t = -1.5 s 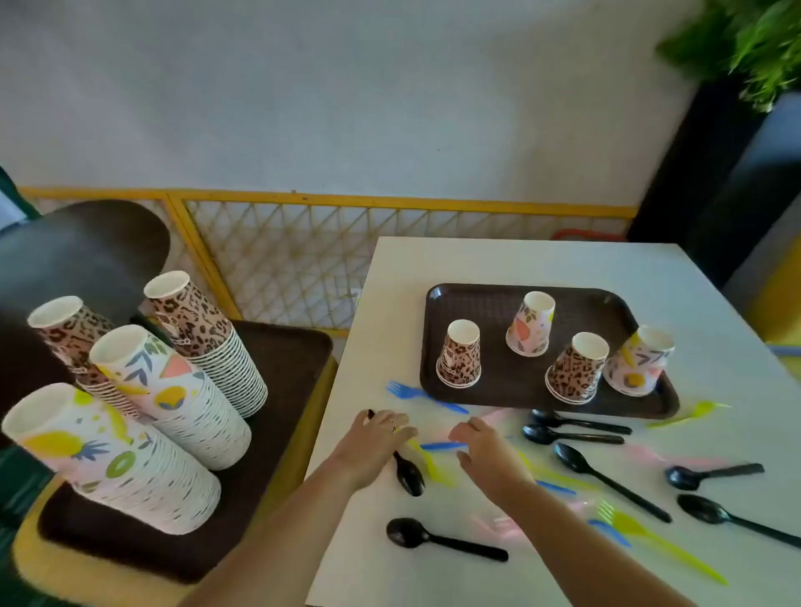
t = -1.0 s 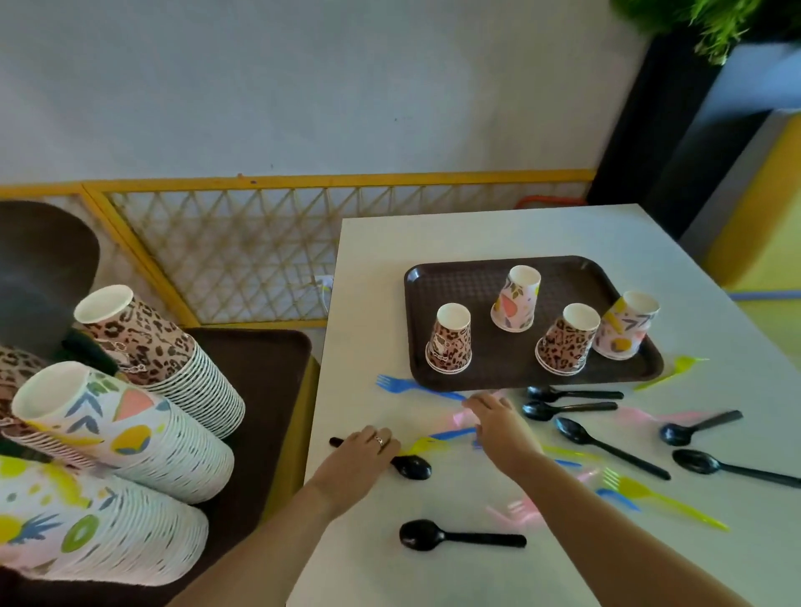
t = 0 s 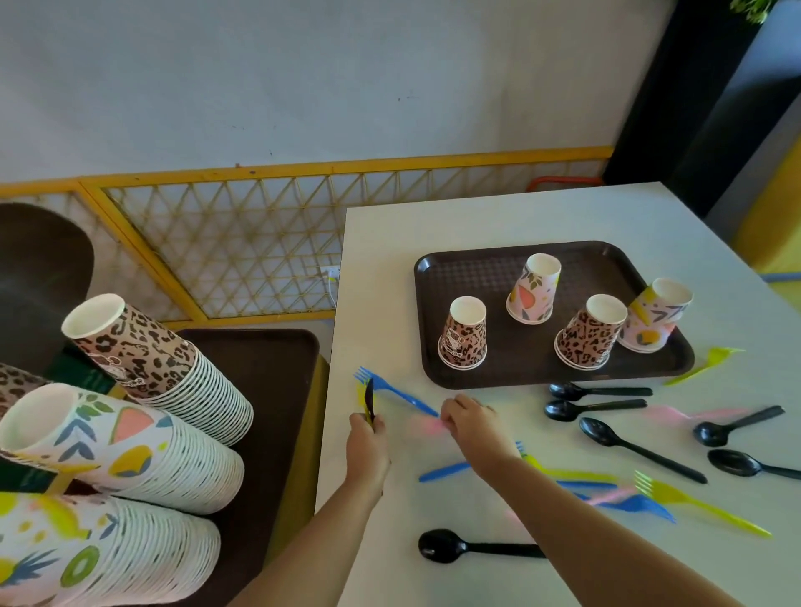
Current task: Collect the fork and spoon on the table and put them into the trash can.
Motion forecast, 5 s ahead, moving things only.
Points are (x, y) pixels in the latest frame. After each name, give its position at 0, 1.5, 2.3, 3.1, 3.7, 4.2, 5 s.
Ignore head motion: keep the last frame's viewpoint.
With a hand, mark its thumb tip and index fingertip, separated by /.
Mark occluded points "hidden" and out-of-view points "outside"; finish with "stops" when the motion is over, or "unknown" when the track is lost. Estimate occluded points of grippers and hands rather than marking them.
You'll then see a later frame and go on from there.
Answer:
bunch of plastic forks and spoons: (369, 407) (354, 389) (458, 400) (446, 420) (496, 442) (529, 449) (442, 469)
blue plastic fork: (398, 393) (355, 371) hidden hidden hidden hidden hidden
pink plastic fork: (432, 426) (352, 399) (463, 409) (460, 428) hidden hidden hidden
blue plastic fork: (453, 469) (453, 469) (486, 456) (497, 454) (549, 423) (605, 405) hidden
yellow plastic fork: (569, 473) (569, 473) (524, 458) (513, 445) (553, 420) (609, 402) hidden
left hand: (376, 412)/(378, 423) (368, 396)/(378, 413) (464, 413)/(467, 437) (466, 446)/(459, 446) (492, 451)/(487, 463) (535, 459)/(522, 474) (468, 456)/(475, 479)
right hand: (449, 417)/(444, 415) (373, 426)/(374, 420) (542, 463)/(540, 452) (537, 433)/(521, 426) (575, 419)/(559, 411) (636, 405)/(622, 400) (501, 509)/(497, 515)

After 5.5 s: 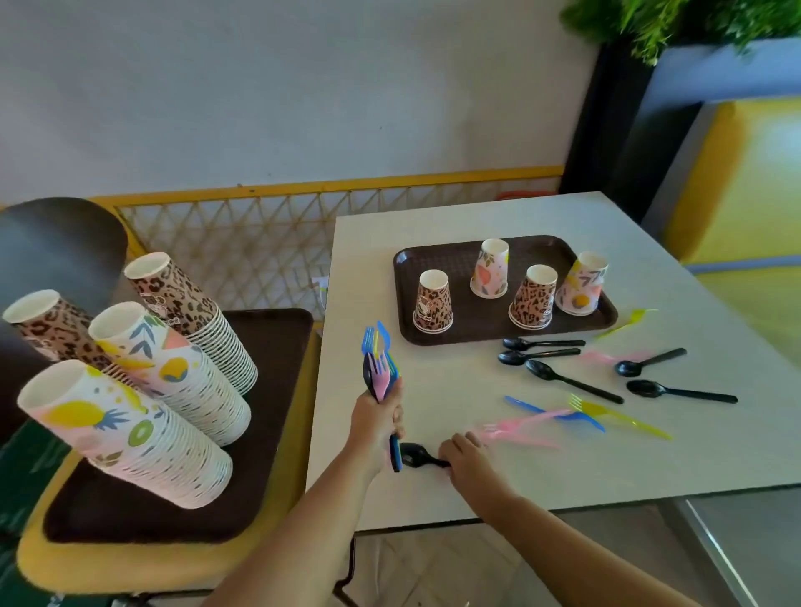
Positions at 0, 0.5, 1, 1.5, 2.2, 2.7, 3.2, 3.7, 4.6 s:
bunch of plastic forks and spoons: (380, 378) (371, 376) (393, 386) (399, 387) (421, 369) (459, 374) (470, 375) (473, 381) (517, 364)
small bunch of plastic forks and spoons: hidden hidden hidden hidden hidden hidden hidden (578, 453) (561, 418)
black plastic spoon: (429, 458) (505, 406) (494, 431) (505, 379) (443, 381) hidden hidden hidden hidden
pink plastic forks: (516, 428) (516, 428) (480, 455) (490, 369) (429, 354) hidden hidden hidden hidden
blue plastic fork: (556, 414) (556, 414) (556, 414) (556, 414) (556, 414) (556, 414) (490, 434) (569, 443) (559, 413)
yellow plastic fork: (617, 417) (617, 417) (617, 417) (617, 417) (617, 417) (617, 417) (617, 417) (543, 441) (624, 383)
black plastic spoon: (569, 380) (569, 380) (569, 380) (569, 380) (569, 380) (569, 380) (569, 380) (569, 380) (562, 406)
left hand: (403, 379)/(400, 396) (391, 378)/(381, 396) (409, 395)/(405, 410) (431, 391)/(415, 403) (440, 377)/(444, 385) (470, 388)/(468, 401) (484, 389)/(480, 401) (482, 398)/(476, 408) (527, 376)/(526, 397)
right hand: (452, 527)/(449, 491) (484, 432)/(509, 401) (491, 448)/(496, 429) (496, 391)/(493, 403) (428, 399)/(432, 387) (507, 443)/(514, 432) (509, 445)/(512, 428) (575, 488)/(581, 455) (577, 432)/(578, 428)

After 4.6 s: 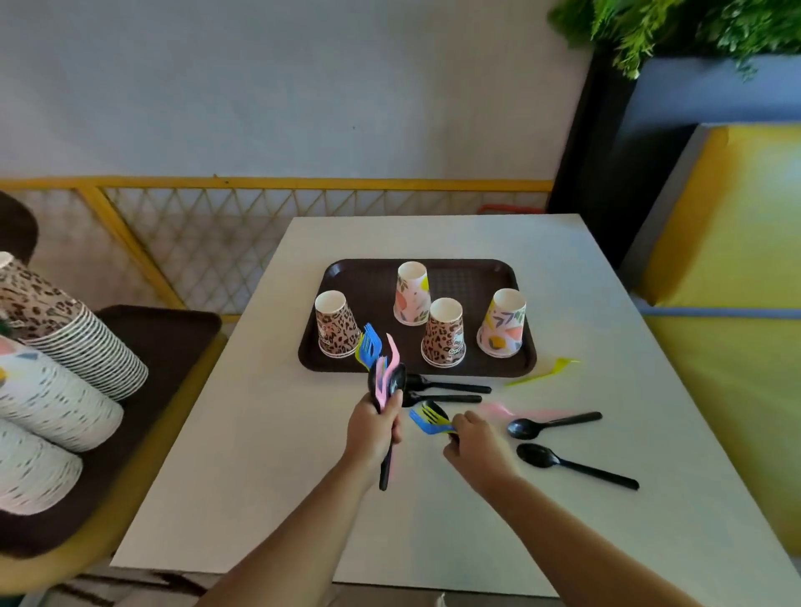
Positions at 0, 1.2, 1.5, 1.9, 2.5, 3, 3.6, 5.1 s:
bunch of plastic forks and spoons: (383, 383) (435, 370) (440, 375) (430, 372) (413, 375) (411, 380) (368, 367) (439, 324)
small bunch of plastic forks and spoons: (441, 423) (549, 389) (558, 406) (525, 375) (518, 370) (462, 386) (471, 334) (502, 321)
black plastic spoon: (572, 464) (541, 392) (549, 404) hidden hidden hidden hidden hidden
black plastic spoon: (551, 423) (537, 372) (544, 394) hidden hidden hidden hidden hidden
pink plastic fork: (519, 413) (519, 413) (519, 413) (514, 380) (500, 354) hidden hidden hidden
yellow plastic fork: (543, 373) (543, 373) (543, 373) (543, 373) (543, 373) (543, 373) (492, 322) (493, 354)
left hand: (396, 392)/(396, 417) (448, 373)/(454, 392) (453, 380)/(460, 397) (443, 374)/(451, 390) (426, 379)/(434, 395) (423, 384)/(430, 400) (384, 371)/(388, 383) (451, 330)/(452, 342)
right hand: (456, 435)/(458, 429) (554, 395)/(540, 379) (570, 408)/(557, 399) (540, 384)/(525, 370) (523, 383)/(516, 365) (466, 398)/(455, 369) (464, 358)/(471, 336) (488, 323)/(488, 330)

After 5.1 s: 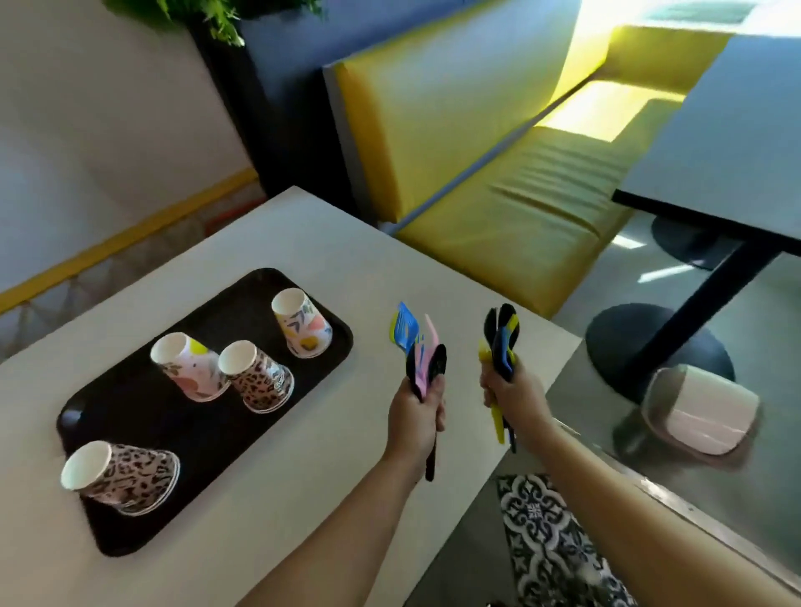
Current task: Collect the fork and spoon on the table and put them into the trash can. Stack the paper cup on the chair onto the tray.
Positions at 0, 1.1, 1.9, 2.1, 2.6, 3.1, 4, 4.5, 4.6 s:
bunch of plastic forks and spoons: (423, 369) outside outside hidden hidden hidden hidden hidden hidden
small bunch of plastic forks and spoons: (502, 357) outside outside hidden hidden hidden hidden hidden hidden
white trash can swing lid: (711, 409) (711, 409) outside outside outside outside hidden hidden hidden
left hand: (439, 375)/(440, 393) outside outside outside outside outside outside (330, 578)/(210, 504) outside
right hand: (484, 360)/(485, 368) outside outside outside outside outside outside (389, 594)/(373, 447) outside/(242, 486)

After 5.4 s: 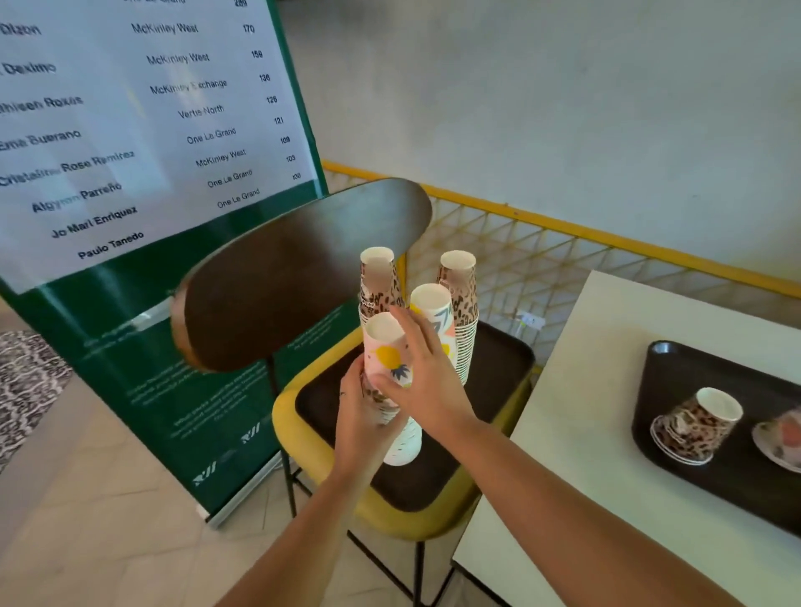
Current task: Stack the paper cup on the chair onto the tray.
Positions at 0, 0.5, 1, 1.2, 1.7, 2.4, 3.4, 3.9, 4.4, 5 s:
tall stack of fruit-print paper cups: (392, 388) (348, 361) (351, 349) (376, 342) (435, 363) (735, 439) outside outside (794, 500) (796, 491)
few nested fruit-print paper cups: hidden hidden hidden hidden hidden (792, 384) outside stops
left hand: (417, 405)/(372, 350) (364, 423)/(335, 388) (359, 420)/(335, 386) (381, 427)/(359, 391) (428, 456)/(430, 401) (698, 539)/(680, 461) outside/(767, 502) outside/(784, 494) (792, 584)/(763, 507) (791, 573)/(765, 497)
right hand: (373, 368)/(390, 305) (330, 353)/(354, 312) (344, 338)/(366, 298) (365, 326)/(392, 286) (421, 333)/(470, 303) (753, 385)/(789, 366) outside outside outside outside

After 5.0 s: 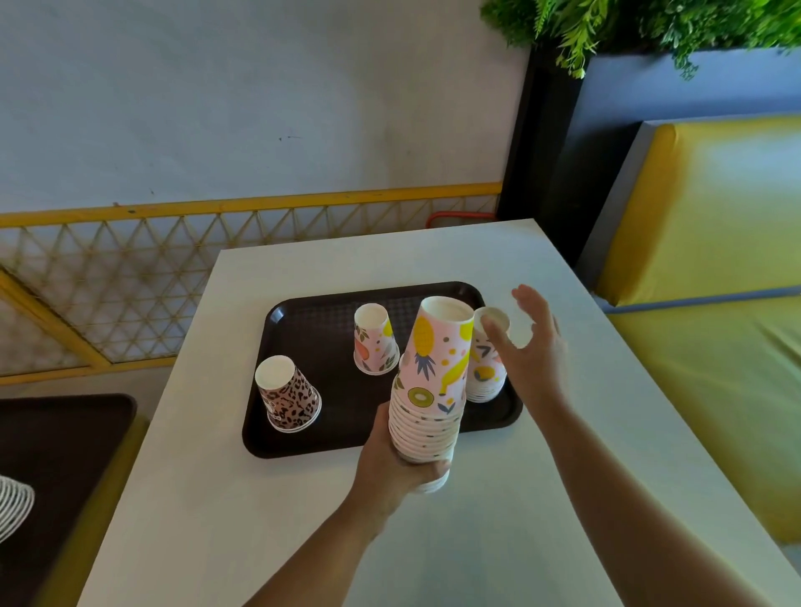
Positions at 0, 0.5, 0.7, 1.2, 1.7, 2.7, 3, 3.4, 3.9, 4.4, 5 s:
tall stack of fruit-print paper cups: (431, 392) (448, 391) (441, 419) (438, 397) (443, 393) (444, 389) (446, 383) (448, 424) (453, 397) (452, 384) (449, 402)
few nested fruit-print paper cups: hidden (459, 344) (478, 320) (505, 311) (498, 326) hidden hidden hidden hidden hidden hidden
few nested fruit-print paper cups: hidden hidden hidden hidden (453, 357) (498, 329) (498, 329) (498, 329) (498, 329) hidden hidden
few nested fruit-print paper cups: hidden hidden hidden hidden hidden hidden (462, 359) (500, 331) (535, 294) (522, 335) (522, 335)
few nested fruit-print paper cups: hidden hidden hidden hidden hidden hidden hidden hidden (454, 378) (454, 362) (531, 252)
left hand: (453, 470)/(420, 403) (466, 470)/(428, 401) (465, 476)/(427, 406) (465, 471)/(429, 404) (469, 465)/(427, 390) (472, 459)/(432, 384) (473, 451)/(431, 375) (478, 464)/(444, 402) (484, 459)/(444, 393) (486, 444)/(446, 380) (483, 453)/(441, 400)
right hand: (482, 314)/(515, 285) (456, 328)/(469, 295) (485, 290)/(489, 289) (497, 300)/(529, 271) (438, 354)/(455, 329) (487, 288)/(520, 255) (438, 361)/(459, 320) (484, 313)/(495, 293) (512, 290)/(543, 253) (444, 371)/(461, 331) (528, 251)/(554, 225)

